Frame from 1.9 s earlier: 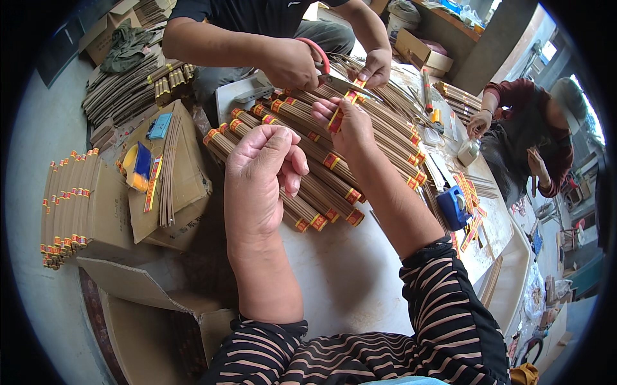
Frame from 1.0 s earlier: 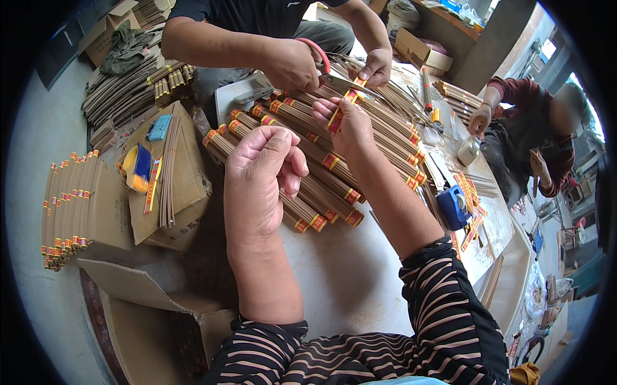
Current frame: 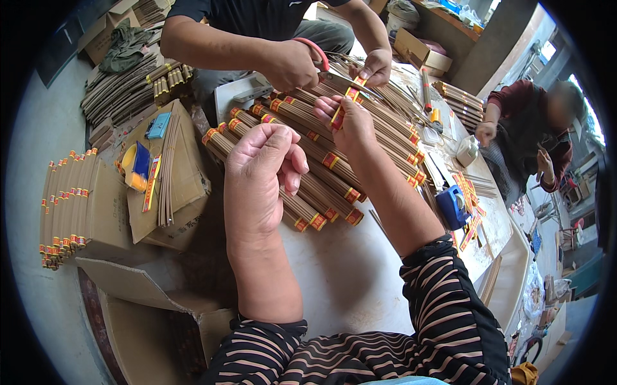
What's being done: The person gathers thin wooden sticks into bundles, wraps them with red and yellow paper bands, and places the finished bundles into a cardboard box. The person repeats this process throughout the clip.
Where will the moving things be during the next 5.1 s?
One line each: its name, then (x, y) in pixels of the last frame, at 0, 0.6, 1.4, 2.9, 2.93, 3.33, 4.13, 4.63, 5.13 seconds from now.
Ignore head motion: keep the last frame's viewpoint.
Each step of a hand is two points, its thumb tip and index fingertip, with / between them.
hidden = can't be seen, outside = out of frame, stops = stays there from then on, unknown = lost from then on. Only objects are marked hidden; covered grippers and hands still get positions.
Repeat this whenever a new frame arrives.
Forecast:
stack of red and yellow paper bands: (343, 109) (335, 120) (389, 274) (420, 302) (420, 302) (422, 305) (417, 297) (421, 297) (408, 289)
single red and yellow paper band: hidden hidden (461, 258) (461, 258) (462, 257) (464, 256) (470, 304) (459, 305) (451, 302)
left hand: (282, 125)/(294, 138) (286, 120)/(296, 125) (382, 233)/(410, 242) (423, 270)/(434, 279) (424, 270)/(435, 279) (426, 274)/(436, 281) (426, 271)/(427, 266) (431, 273)/(431, 267) (408, 264)/(420, 262)
right hand: (343, 97)/(334, 97) (337, 104)/(318, 115) (402, 291)/(390, 310) (446, 252)/(450, 250) (446, 252)/(450, 250) (448, 252)/(447, 249) (449, 291)/(443, 278) (441, 296)/(436, 283) (436, 298)/(428, 297)

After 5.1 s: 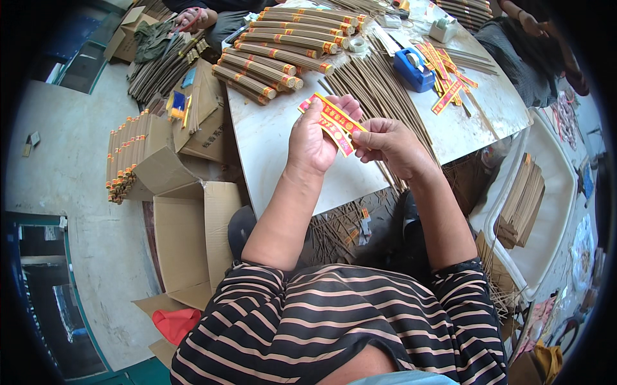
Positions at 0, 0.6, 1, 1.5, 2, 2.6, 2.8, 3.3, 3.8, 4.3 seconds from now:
stack of red and yellow paper bands: (329, 127) (328, 127) (331, 127) (331, 128) (345, 130) (364, 127) (363, 126) (367, 133) (373, 125) (374, 127)
single red and yellow paper band: (341, 117) (341, 122) (343, 123) (342, 124) (390, 98) (435, 108) (439, 113) stops
left hand: (313, 98)/(333, 99) (314, 103)/(331, 104) (318, 104)/(334, 107) (318, 105)/(334, 107) (332, 105)/(349, 107) (350, 97)/(369, 96) (351, 96)/(369, 93) (360, 114)/(364, 118) (368, 113)/(371, 113) (370, 114)/(371, 111)
right hand: (356, 133)/(356, 137) (362, 133)/(350, 142) (366, 133)/(351, 142) (365, 134)/(352, 145) (405, 113)/(401, 122) (430, 100)/(432, 99) (375, 129)/(370, 135) (378, 137)/(376, 145) (387, 132)/(383, 140) (392, 128)/(390, 137)

